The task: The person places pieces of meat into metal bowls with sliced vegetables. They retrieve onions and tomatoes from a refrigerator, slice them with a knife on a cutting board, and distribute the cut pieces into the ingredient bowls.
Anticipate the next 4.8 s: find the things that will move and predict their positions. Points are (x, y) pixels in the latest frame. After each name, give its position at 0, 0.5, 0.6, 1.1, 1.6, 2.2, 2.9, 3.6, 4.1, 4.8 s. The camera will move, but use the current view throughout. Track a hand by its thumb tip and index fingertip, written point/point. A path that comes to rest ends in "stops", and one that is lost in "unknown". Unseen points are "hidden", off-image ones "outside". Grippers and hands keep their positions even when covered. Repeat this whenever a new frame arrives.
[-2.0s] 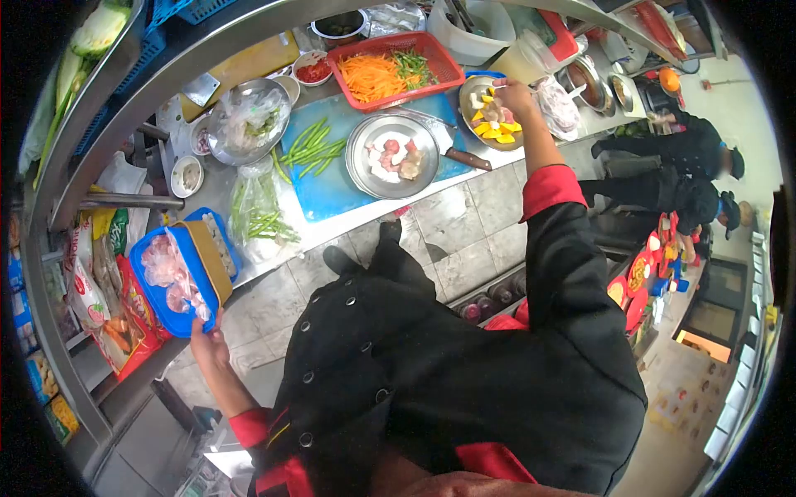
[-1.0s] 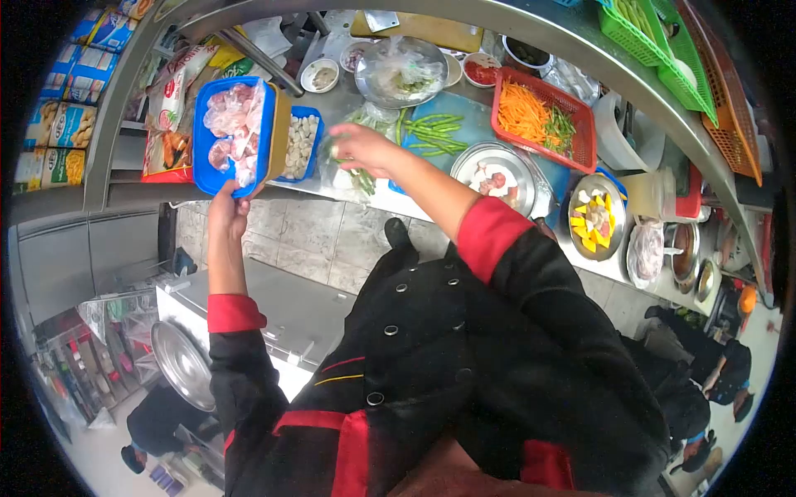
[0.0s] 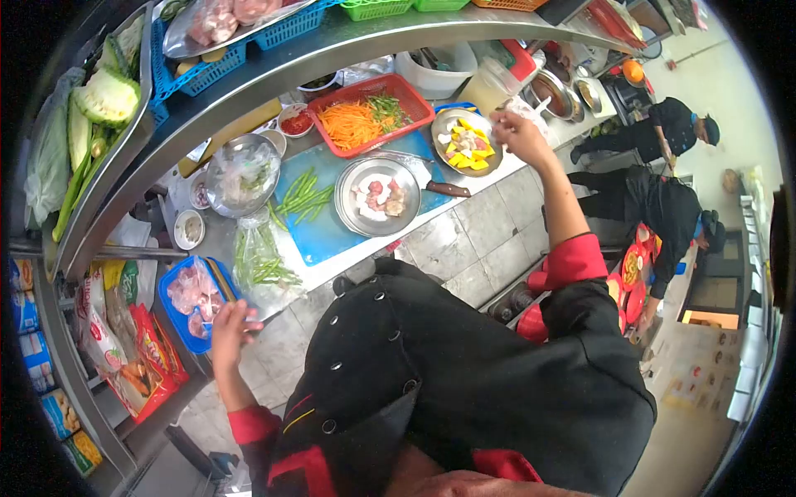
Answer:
metal bowl of yellow squash and meat: (466, 142) (466, 142) (466, 141) (435, 159) (308, 245) (292, 244) (292, 244) hidden hidden hidden
glass refrigerator door: hidden hidden hidden hidden hidden hidden (95, 332) (95, 332) (95, 332) (67, 387)
left hand: (235, 299)/(243, 306) (294, 261)/(297, 265) (301, 248)/(304, 254) (382, 180)/(380, 179) (295, 287)/(281, 276) (261, 315)/(254, 307) (247, 406)/(248, 395) (164, 451)/(163, 446) (160, 477)/(161, 474) unknown
right hand: (498, 129)/(495, 116) (492, 162)/(490, 164) (494, 160)/(493, 160) (483, 158)/(476, 148) (345, 224)/(340, 216) (236, 246)/(226, 235) (247, 369)/(252, 368) (202, 415)/(206, 411) (182, 424)/(187, 419) (135, 430)/(136, 425)

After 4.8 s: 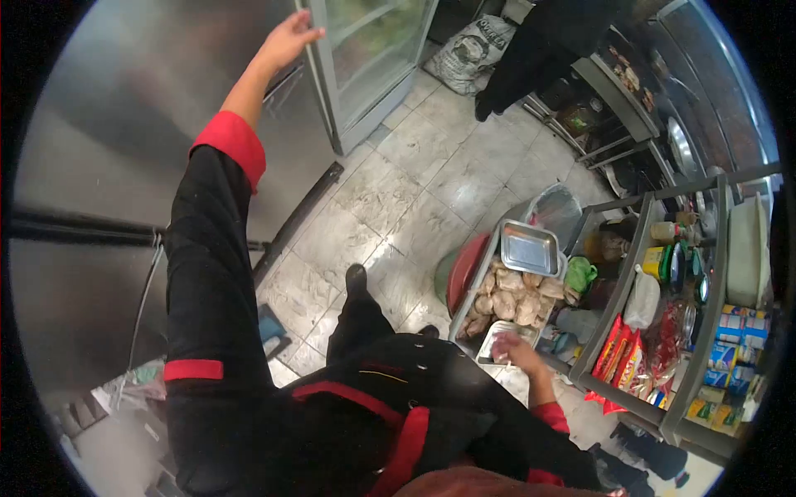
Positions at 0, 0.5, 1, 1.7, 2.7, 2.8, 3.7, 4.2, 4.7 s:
glass refrigerator door: (371, 62) (379, 42) (504, 77) (520, 110) stops
handful of dark red onions: hidden hidden hidden hidden hidden hidden (338, 72) (410, 102) (433, 127)
left hand: (316, 27)/(305, 14) outside (343, 118)/(350, 110) (348, 89)/(341, 79) (337, 84)/(324, 71) (338, 83)/(324, 70) (336, 83)/(324, 75) (338, 78)/(338, 78) (338, 82)/(332, 83)
right hand: (501, 344)/(495, 334) (433, 233)/(434, 222) (494, 76)/(509, 87) (436, 125)/(440, 122) (340, 75)/(338, 72) (339, 77)/(337, 74) (343, 75)/(339, 66) (411, 93)/(405, 96) (437, 118)/(432, 119)

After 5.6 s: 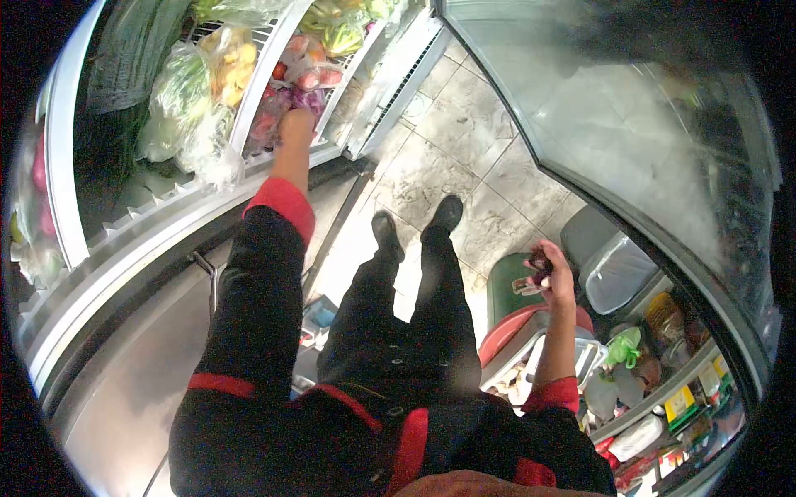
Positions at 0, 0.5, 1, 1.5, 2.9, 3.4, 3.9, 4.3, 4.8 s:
glass refrigerator door: (634, 124) (634, 124) (635, 140) (635, 133) (281, 37) outside outside outside hidden
handful of dark red onions: (540, 266) (618, 288) (634, 289) (626, 290) (413, 445) (445, 445) (455, 474) (481, 473) (505, 475)
handful of peeled purple onions: hidden hidden hidden hidden (153, 259) (433, 392) (500, 471) (517, 465) (546, 447)
left hand: (308, 111)/(306, 110) (312, 94)/(310, 102) (316, 89)/(312, 92) (298, 114)/(277, 114) (110, 333)/(122, 305) (442, 434)/(462, 420) (511, 489)/(502, 489) (525, 483)/(516, 480) (552, 461)/(547, 458)
right hand: (549, 246)/(540, 240) (626, 271)/(635, 248) (648, 274)/(642, 261) (639, 271)/(624, 261) (401, 460)/(397, 448) (458, 461)/(460, 454) (463, 485)/(466, 480) (486, 485)/(490, 481) (511, 484)/(512, 480)

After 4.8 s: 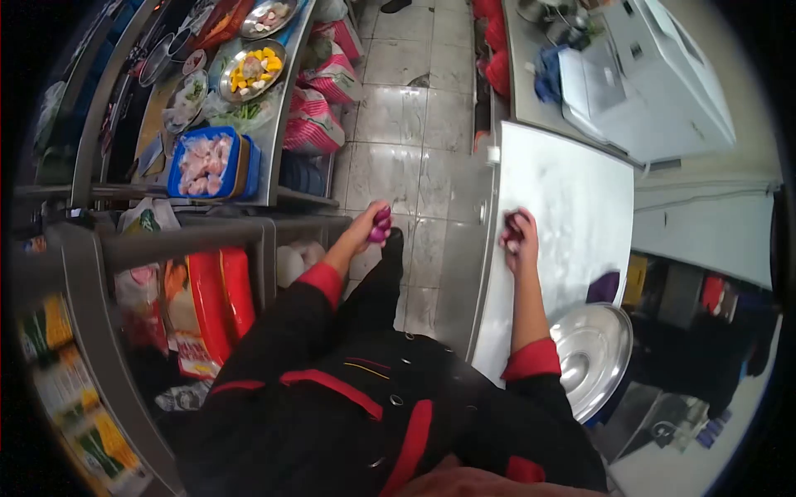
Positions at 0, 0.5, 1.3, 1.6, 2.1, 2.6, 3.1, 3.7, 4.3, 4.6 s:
red basket of shredded carrots and green pepper: (224, 21) (224, 21) (224, 21) (224, 21) (227, 23) (230, 6) (235, 1) (174, 139) (192, 179) (165, 171)
handful of dark red onions: (512, 232) (518, 208) outside outside outside stops
handful of peeled purple onions: (381, 225) (304, 24) outside outside stops
left hand: (380, 200)/(387, 212) outside/(310, 4) outside outside (219, 24)/(228, 38) (209, 19)/(210, 23) (212, 17)/(214, 20) (175, 148)/(182, 153) (208, 220)/(212, 220) (220, 196)/(220, 203)
right hand: (517, 216)/(516, 207) (519, 173)/(502, 180) outside outside outside outside outside (171, 81)/(164, 94) (180, 109)/(179, 118) (162, 93)/(158, 107)

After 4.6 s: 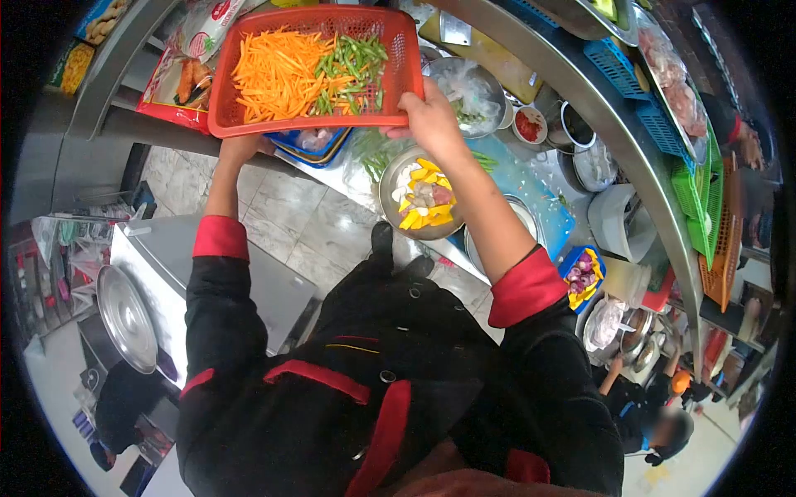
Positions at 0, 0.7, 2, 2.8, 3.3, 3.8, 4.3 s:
metal bowl of meat and quail eggs: (510, 234) (510, 234) (510, 234) (504, 233) (512, 169) (521, 177) (521, 177)
red basket of shredded carrots and green pepper: (315, 71) (306, 86) (695, 262) (716, 253) (727, 247) stops
single peeled red onion: hidden hidden (585, 263) (585, 263) (585, 263) (588, 267) (529, 261)
left hand: (268, 130)/(269, 124) (228, 146)/(241, 138) (558, 258)/(561, 252) (510, 202)/(514, 181) (513, 140)/(512, 121) (588, 270)/(599, 261) (534, 267)/(536, 252)
right hand: (402, 95)/(397, 80) (377, 87)/(376, 74) (739, 334)/(737, 307) (533, 294)/(542, 280) (532, 314)/(546, 301) (538, 329)/(539, 324) (554, 315)/(559, 307)

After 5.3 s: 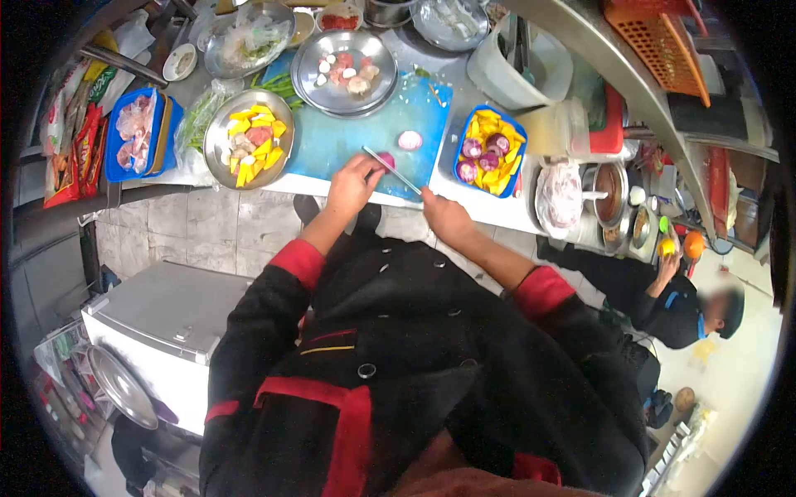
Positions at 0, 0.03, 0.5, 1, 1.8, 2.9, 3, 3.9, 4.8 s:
cleaver with wooden handle: (394, 173) (393, 172) (425, 175) (405, 173) (453, 149) (295, 133) stops
single peeled red onion: (384, 162) (384, 160) (390, 162) (393, 159) (376, 138) (67, 126) (56, 124) hidden hidden
left hand: (382, 169)/(378, 162) (381, 170)/(378, 162) (392, 170)/(389, 158) (388, 173)/(385, 165) (389, 135)/(386, 134) unknown
right hand: (433, 203)/(431, 193) (431, 202)/(430, 193) (456, 208)/(459, 196) (437, 205)/(437, 193) (446, 169)/(452, 161) unknown

